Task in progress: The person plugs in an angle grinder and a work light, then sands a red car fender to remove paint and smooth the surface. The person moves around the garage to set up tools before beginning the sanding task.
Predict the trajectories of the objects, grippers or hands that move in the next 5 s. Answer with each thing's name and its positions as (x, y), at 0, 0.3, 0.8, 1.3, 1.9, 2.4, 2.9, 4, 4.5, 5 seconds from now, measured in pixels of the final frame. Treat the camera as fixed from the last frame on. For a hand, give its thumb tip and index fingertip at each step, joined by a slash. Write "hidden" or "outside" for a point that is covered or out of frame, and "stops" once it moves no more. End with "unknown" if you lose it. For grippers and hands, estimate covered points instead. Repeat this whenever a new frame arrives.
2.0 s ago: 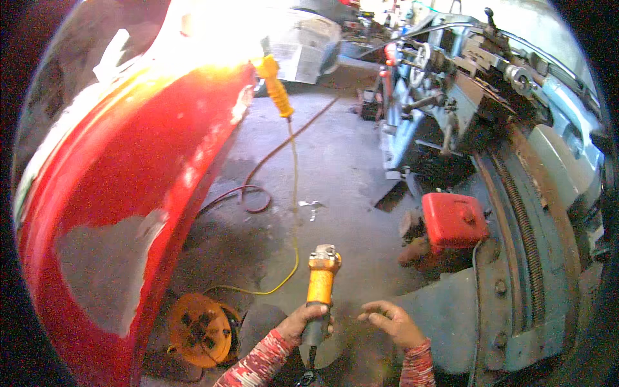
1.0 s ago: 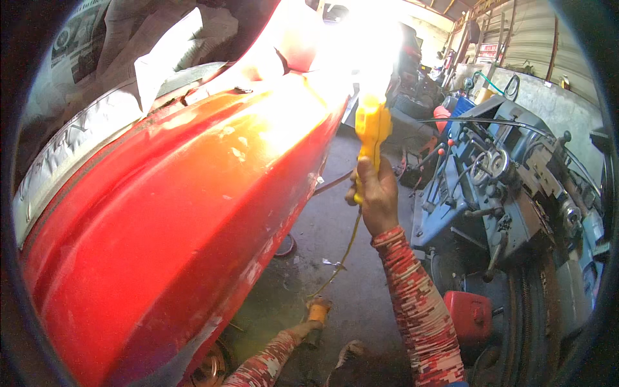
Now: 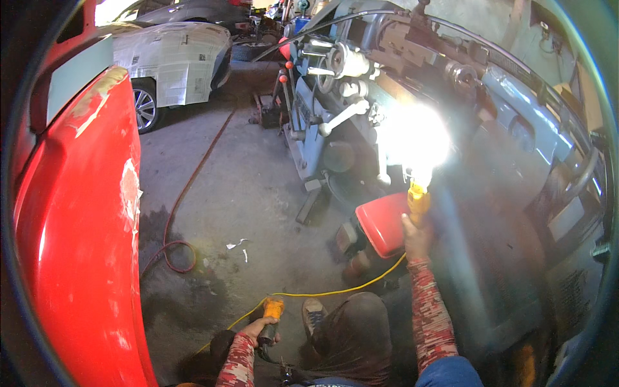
orange angle grinder: (272, 313) (277, 326) (273, 333) (249, 322) (220, 268) (204, 256) (211, 274) (164, 269) (158, 263) (156, 256)
yellow corded work light: (418, 184) (403, 200) (392, 220) (367, 215) (355, 211) stops
left hand: (275, 320)/(277, 324) (273, 333)/(278, 338) (263, 356)/(276, 357) (265, 355)/(263, 341) (252, 308)/(217, 290) (230, 306)/(199, 283) (223, 316)/(212, 299) (187, 307)/(159, 293) (186, 301)/(157, 292) (184, 295)/(154, 283)
right hand: (404, 216)/(410, 211) (394, 230)/(398, 225) (374, 245)/(377, 248) (355, 240)/(359, 236) (219, 284)/(214, 276) (200, 242)/(190, 251) (205, 262)/(202, 266) (155, 276)/(156, 265) (151, 270)/(150, 257) (147, 263)/(146, 252)

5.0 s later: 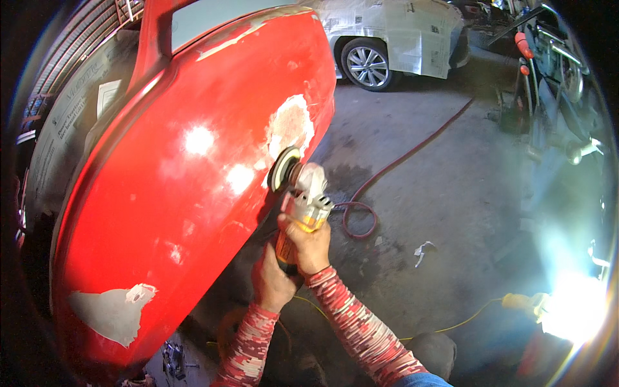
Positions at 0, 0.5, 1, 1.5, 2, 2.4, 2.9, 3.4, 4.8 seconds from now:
orange angle grinder: (302, 215) (307, 208) (307, 210) (309, 206) (316, 196) (315, 199) (312, 202) (311, 202) (318, 190)
left hand: (307, 267)/(283, 238) (305, 264)/(284, 239) (309, 262)/(286, 236) (308, 259)/(286, 232) (308, 252)/(291, 224) (309, 251)/(291, 233) (308, 255)/(288, 235) (301, 260)/(287, 238) (313, 252)/(295, 230)
right hand: (282, 218)/(292, 206) (287, 213)/(296, 202) (288, 212)/(297, 203) (292, 208)/(299, 199) (297, 200)/(303, 193) (296, 201)/(302, 194) (293, 204)/(298, 197) (293, 204)/(297, 197) (304, 192)/(304, 187)

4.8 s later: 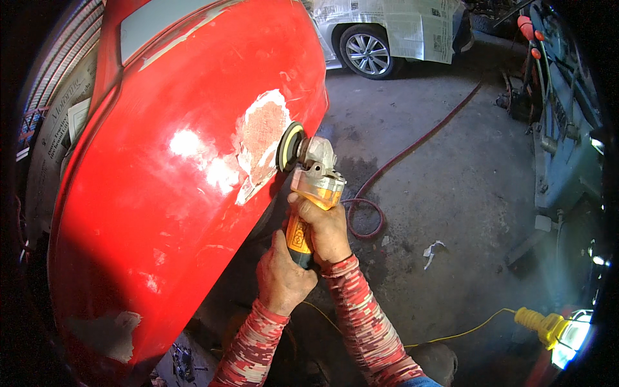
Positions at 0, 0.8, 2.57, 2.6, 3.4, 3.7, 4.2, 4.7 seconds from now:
orange angle grinder: (311, 194) (316, 192) (301, 218) (301, 218) (313, 218) (306, 222) (309, 216) (311, 218)
left hand: (309, 263)/(288, 240) (314, 264)/(291, 237) (298, 283)/(276, 257) (296, 283)/(276, 257) (306, 280)/(286, 249) (300, 281)/(279, 250) (308, 280)/(285, 248) (323, 282)/(294, 247)
right hand: (294, 198)/(295, 192) (301, 192)/(299, 189) (281, 222)/(291, 210) (282, 222)/(292, 210) (300, 223)/(301, 210) (291, 226)/(292, 211) (289, 222)/(292, 210) (293, 226)/(296, 214)

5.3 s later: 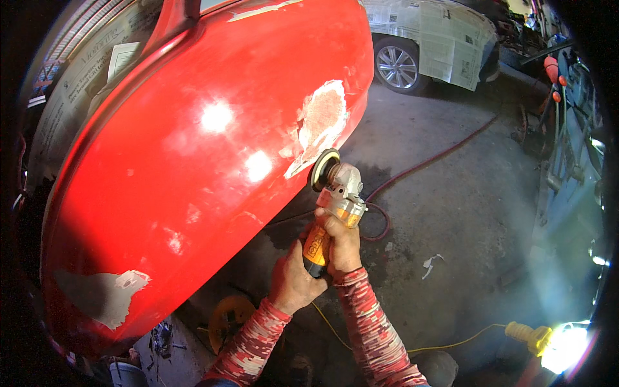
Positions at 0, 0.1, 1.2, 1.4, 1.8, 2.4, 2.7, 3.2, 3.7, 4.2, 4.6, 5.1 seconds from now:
orange angle grinder: (334, 213) (333, 212) (337, 209) (338, 209) (334, 209) (339, 209) (338, 210) (344, 200) (345, 199) (347, 195) (345, 200) (340, 206)
left hand: (326, 275)/(308, 238) (326, 275)/(307, 238) (329, 271)/(313, 240) (327, 272)/(314, 240) (328, 272)/(310, 238) (340, 275)/(319, 239) (341, 276)/(319, 238) (341, 266)/(325, 232) (345, 267)/(325, 225) (344, 262)/(328, 226) (343, 266)/(324, 228) (339, 272)/(320, 235)
right hand: (319, 216)/(319, 209) (319, 216)/(318, 208) (323, 211)/(323, 204) (324, 212)/(324, 206) (321, 211)/(322, 205) (324, 209)/(327, 200) (323, 211)/(324, 200) (331, 198)/(331, 191) (331, 197)/(333, 188) (335, 188)/(336, 181) (332, 193)/(333, 186) (324, 204)/(325, 200)

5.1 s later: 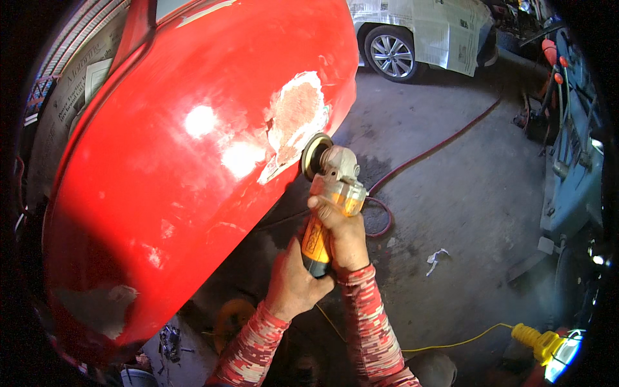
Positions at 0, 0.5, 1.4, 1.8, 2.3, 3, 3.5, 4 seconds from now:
orange angle grinder: (332, 201) (323, 215) (323, 217) (329, 205) (327, 207) (326, 206) (336, 209) (317, 223)
left hand: (334, 272)/(313, 233) (332, 283)/(305, 242) (334, 283)/(303, 241) (336, 276)/(310, 234) (338, 277)/(311, 241) (336, 272)/(312, 233) (325, 270)/(308, 235) (320, 283)/(295, 250)
right hand: (313, 200)/(315, 195) (305, 218)/(309, 209) (304, 223)/(308, 211) (310, 213)/(314, 199) (305, 215)/(311, 199) (309, 209)/(313, 194) (318, 211)/(325, 201) (298, 229)/(306, 216)

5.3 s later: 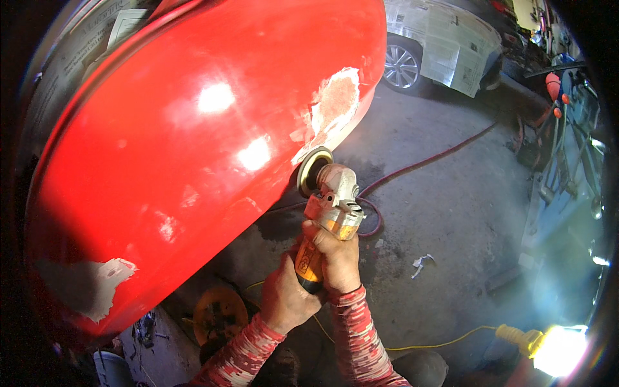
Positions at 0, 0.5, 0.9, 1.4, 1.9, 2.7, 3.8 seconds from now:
left hand: (330, 288)/(301, 253) (330, 286)/(303, 249) (330, 286)/(302, 252) (328, 290)/(299, 251) (322, 291)/(294, 255) (315, 289)/(291, 255) (332, 287)/(304, 246)
right hand: (307, 228)/(314, 210) (307, 227)/(313, 211) (308, 224)/(315, 210) (302, 231)/(309, 214) (297, 237)/(305, 215) (296, 234)/(303, 219) (305, 227)/(314, 211)

